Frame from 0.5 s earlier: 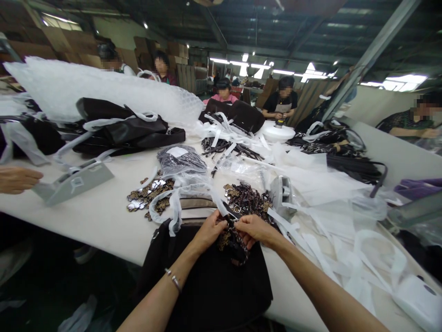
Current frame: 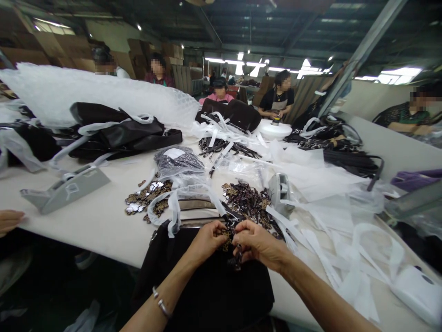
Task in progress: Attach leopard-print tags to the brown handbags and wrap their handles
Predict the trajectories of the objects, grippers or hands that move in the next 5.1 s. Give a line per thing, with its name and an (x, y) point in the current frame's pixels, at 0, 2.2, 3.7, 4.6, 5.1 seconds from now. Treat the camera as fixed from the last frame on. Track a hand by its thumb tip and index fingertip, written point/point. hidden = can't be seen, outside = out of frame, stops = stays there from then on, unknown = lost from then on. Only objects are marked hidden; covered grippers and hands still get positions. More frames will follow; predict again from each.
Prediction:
leopard-print tag with strap: (231, 242) (223, 242) (229, 235) (218, 256) hidden
white wrapping sheet: (311, 177) (377, 159) (254, 267) (222, 282) (233, 284)
left hand: (229, 239)/(227, 234) (228, 235)/(226, 234) (242, 228)/(230, 225) (208, 239)/(204, 229) (219, 259)/(225, 247)
right hand: (233, 239)/(237, 231) (391, 135)/(380, 139) (232, 237)/(234, 244) (224, 236)/(222, 233) (221, 233)/(220, 236)

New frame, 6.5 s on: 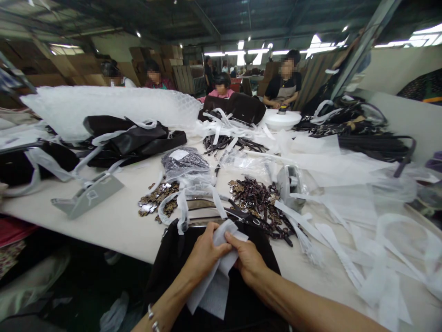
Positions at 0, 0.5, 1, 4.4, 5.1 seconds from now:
white wrapping sheet: (218, 270) (211, 271) (208, 271) (213, 266) (210, 266)
right hand: (224, 233)/(223, 234) (244, 251)/(234, 227) (226, 239)/(221, 240) (223, 227)/(226, 224) (232, 233)/(235, 224)

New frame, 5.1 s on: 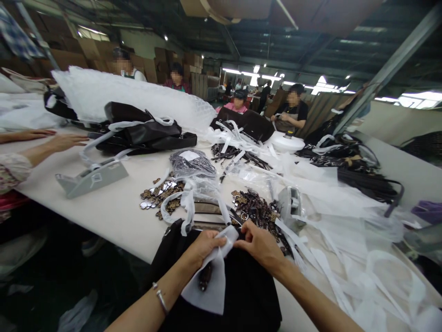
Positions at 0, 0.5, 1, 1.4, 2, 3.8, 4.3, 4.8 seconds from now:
leopard-print tag with strap: (206, 275) (203, 279) (200, 283) hidden hidden hidden hidden hidden
white wrapping sheet: (211, 272) (211, 275) (209, 283) (206, 278) (204, 266) (216, 265) (213, 270) (213, 258)
right hand: (236, 242)/(240, 233) (233, 251)/(224, 224) (232, 261)/(220, 249) (215, 274)/(216, 277) (203, 267)/(210, 256) (302, 230)/(303, 234) (246, 246)/(245, 227) (211, 265)/(216, 260)

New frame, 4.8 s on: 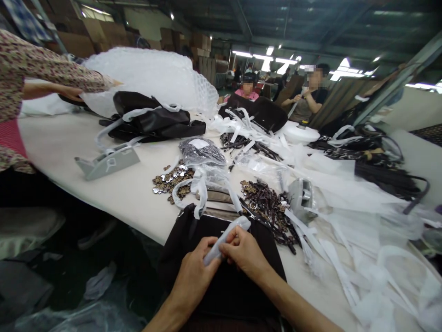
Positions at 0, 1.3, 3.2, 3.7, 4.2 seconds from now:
dark brown handbag: (222, 263) (222, 263) hidden (212, 154) (142, 91)
white wrapping sheet: (224, 242) (227, 253) hidden (183, 128) hidden
right hand: (223, 248)/(228, 243) (229, 248)/(217, 264) unknown

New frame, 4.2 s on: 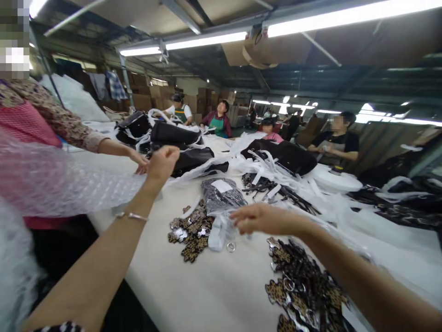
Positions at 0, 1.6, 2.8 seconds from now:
right hand: (241, 227)/(232, 220) (267, 282)/(264, 267) (276, 274)/(275, 277)

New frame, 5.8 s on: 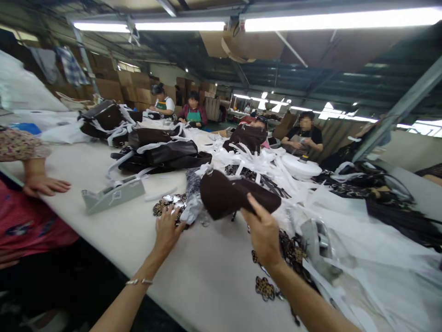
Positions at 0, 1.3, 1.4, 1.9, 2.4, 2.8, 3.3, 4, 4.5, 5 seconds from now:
dark brown handbag: (236, 196) (239, 275) (235, 279) (233, 283) (206, 297) (202, 282) (202, 283) (203, 285) (210, 303) (210, 303)
leopard-print tag with strap: hidden hidden hidden hidden hidden hidden hidden (287, 268) (284, 286) (276, 279)
left hand: (187, 219)/(182, 207) (186, 253)/(183, 240) (183, 254)/(178, 237) (176, 251)/(181, 224) (254, 244)/(249, 240) (243, 231)/(240, 228) (235, 235)/(231, 229) (237, 235)/(234, 228) (276, 260)/(278, 257) (270, 274)/(269, 263)
right hand: (244, 210)/(247, 196) (290, 239)/(276, 235) (290, 245)/(275, 238) (276, 259)/(272, 248) (264, 268)/(256, 260) (292, 265)/(290, 261) (293, 263)/(284, 255) (284, 257)/(282, 259) (287, 253)/(285, 258) (271, 255)/(273, 261)

